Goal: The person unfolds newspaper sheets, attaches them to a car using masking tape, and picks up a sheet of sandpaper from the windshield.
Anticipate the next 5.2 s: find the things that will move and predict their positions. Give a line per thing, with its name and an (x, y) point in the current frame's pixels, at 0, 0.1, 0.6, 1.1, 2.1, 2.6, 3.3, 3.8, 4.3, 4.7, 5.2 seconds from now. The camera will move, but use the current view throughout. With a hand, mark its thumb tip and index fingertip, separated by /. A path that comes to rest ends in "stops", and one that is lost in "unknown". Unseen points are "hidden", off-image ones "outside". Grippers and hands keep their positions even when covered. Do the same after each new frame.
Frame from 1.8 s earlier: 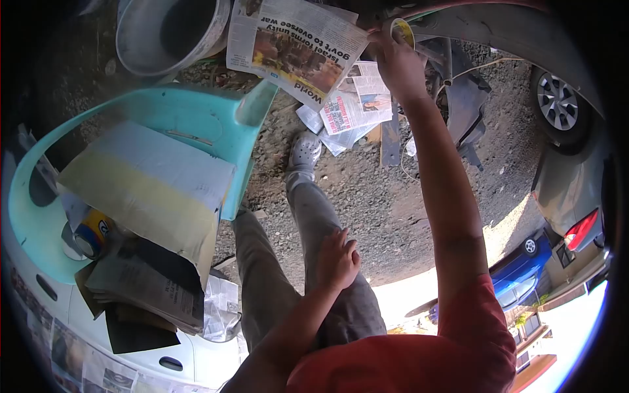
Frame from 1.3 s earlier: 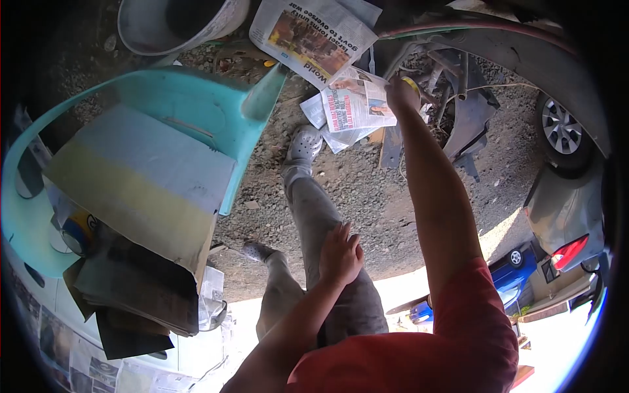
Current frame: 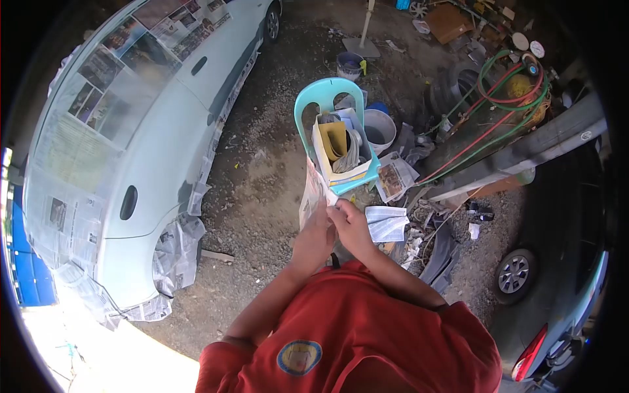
"Young Star" newspaper sheet: (316, 195) (310, 197) (332, 232) (332, 259) (289, 247) (289, 251) (260, 254) (319, 249) (353, 215) (422, 175) (394, 162)
newspaper sheet with green group photo: hidden hidden hidden hidden (351, 215) (367, 217) (406, 231) (409, 214) (411, 198) (412, 192) (412, 192)
left hand: (330, 225)/(322, 200) (328, 228)/(318, 202) (320, 239)/(323, 228) (318, 252)/(325, 253) (252, 249)/(256, 245) (241, 245)/(248, 238) (247, 242)/(247, 234) (307, 227)/(303, 226) (337, 211)/(323, 209) (387, 173)/(390, 172) (389, 166)/(383, 161)
right hand: (330, 210)/(330, 207) (331, 212)/(327, 212) (334, 231)/(329, 226) (335, 248)/(333, 246) (391, 223)/(390, 225) (416, 230)/(412, 230) (437, 233)/(436, 234) (438, 229)/(438, 227) (413, 196)/(412, 194) (419, 190)/(419, 163) (425, 175)/(429, 158)

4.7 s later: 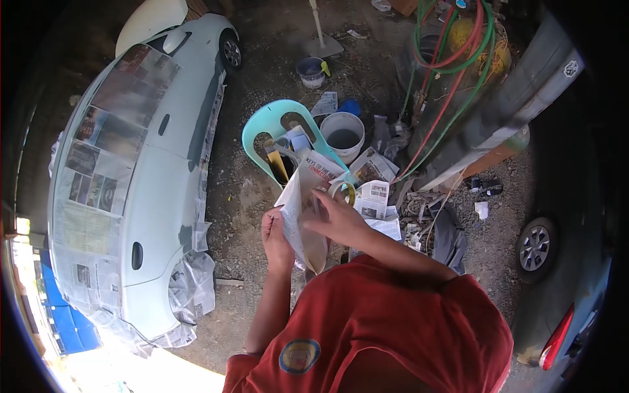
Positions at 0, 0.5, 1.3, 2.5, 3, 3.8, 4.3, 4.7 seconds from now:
masking tape roll: (342, 194) (366, 180) hidden (469, 92) (412, 135) (400, 231) (385, 219) (376, 211)
"Young Star" newspaper sheet: (305, 211) (244, 219) (260, 208) (294, 232) (252, 225) (240, 225) (244, 257) (273, 274)
"newsmakers" newspaper sheet: hidden (259, 217) (293, 193) (388, 207) (360, 217) (365, 207) (395, 184) (378, 187)
left hand: (276, 215)/(282, 211) (188, 250)/(195, 241) (155, 257)/(144, 257) (310, 252)/(272, 233) (320, 234)/(308, 230) (208, 262)/(208, 260) (219, 288)/(218, 286) (253, 294)/(252, 295)
right hand: (308, 227)/(318, 191) (331, 201)/(343, 174) (349, 187)/(346, 181) (462, 122)/(457, 119) (386, 206)/(379, 168) (408, 227)/(410, 230) (398, 216)/(398, 217) (383, 211)/(385, 212)

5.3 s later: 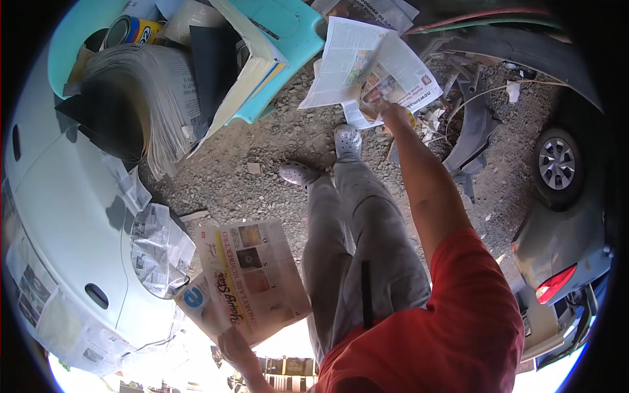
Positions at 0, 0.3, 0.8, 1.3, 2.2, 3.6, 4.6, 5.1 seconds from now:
masking tape roll: (407, 119) (394, 96) (220, 352) outside hidden hidden hidden hidden
"Young Star" newspaper sheet: (248, 280) (247, 276) (211, 391) outside hidden hidden hidden hidden
"newsmakers" newspaper sheet: (371, 71) (356, 58) (356, 58) (356, 58) (356, 58) hidden hidden hidden
left hand: (234, 333)/(234, 329) (240, 331)/(239, 326) outside outside (163, 373)/(158, 368) unknown
right hand: (386, 109)/(388, 110) (378, 101)/(382, 82) (254, 368)/(210, 364) outside unknown

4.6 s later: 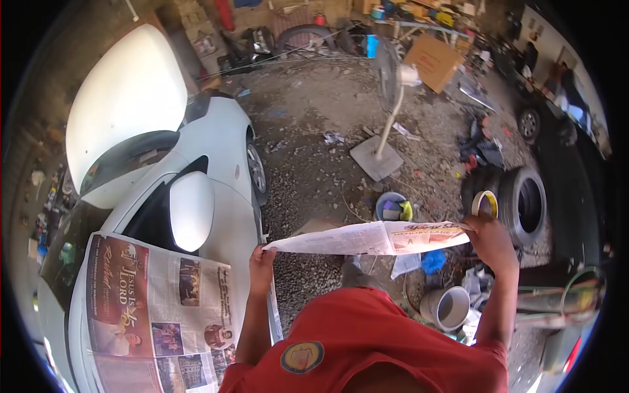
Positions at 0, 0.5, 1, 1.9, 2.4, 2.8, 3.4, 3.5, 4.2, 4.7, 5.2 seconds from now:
masking tape roll: (485, 205) (374, 54) (287, 31) hidden hidden (222, 43) (165, 43) (165, 45) (168, 41) stops
"Young Star" newspaper sheet: (371, 239) (315, 122) (260, 95) (209, 110) (202, 97) (197, 112) (192, 111) stops
left hand: (274, 248)/(275, 246) (215, 143)/(218, 146) (186, 116)/(189, 119) (155, 70)/(153, 73) (164, 55)/(162, 53) (164, 57)/(162, 54) (167, 54)/(162, 54) stops
right hand: (468, 228)/(470, 226) (368, 68)/(374, 69) (284, 40)/(289, 41) (247, 61)/(249, 65) (252, 66)/(256, 66) (221, 44)/(216, 44) (174, 43)/(169, 45) stops

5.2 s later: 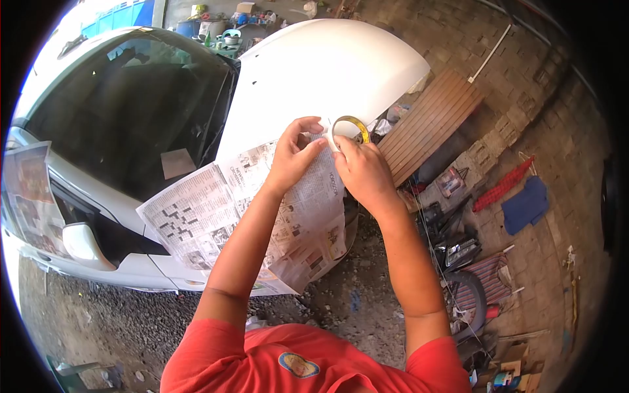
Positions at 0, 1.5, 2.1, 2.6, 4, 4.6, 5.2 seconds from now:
masking tape roll: (349, 135) (371, 311) (371, 303) (371, 300) (372, 309) (374, 311) (372, 305)
"Young Star" newspaper sheet: (251, 216) (267, 219) (257, 206) (254, 203) (277, 238) (282, 245) (287, 251)
left hand: (323, 141)/(321, 136) (331, 124)/(320, 105) (349, 265)/(348, 261) (336, 250)/(340, 247) (357, 299)/(357, 294) (362, 299)/(362, 296) (367, 303)/(368, 301)
right hand: (338, 154)/(338, 140) (370, 305)/(367, 310) (371, 306)/(368, 303) (371, 303)/(367, 302) (371, 307)/(368, 311) (373, 309)/(369, 313) (371, 302)/(368, 309)

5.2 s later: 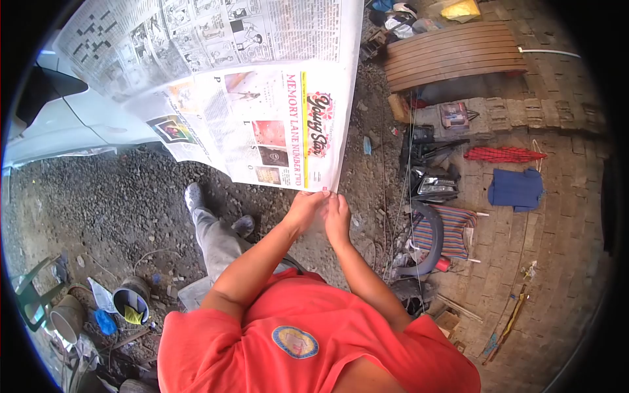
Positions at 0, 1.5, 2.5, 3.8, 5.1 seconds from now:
masking tape roll: (333, 198) (348, 173) hidden (577, 215) hidden
"Young Star" newspaper sheet: (226, 77) (226, 64) (223, 62) (440, 294) (26, 133)
left hand: (327, 194)/(330, 191) (331, 187)/(333, 187) (351, 30)/(351, 25) (309, 254)/(307, 234) (26, 229)/(25, 227)
right hand: (333, 194)/(326, 203) (332, 183)/(333, 183) (325, 188)/(325, 190) (554, 228)/(559, 225) unknown

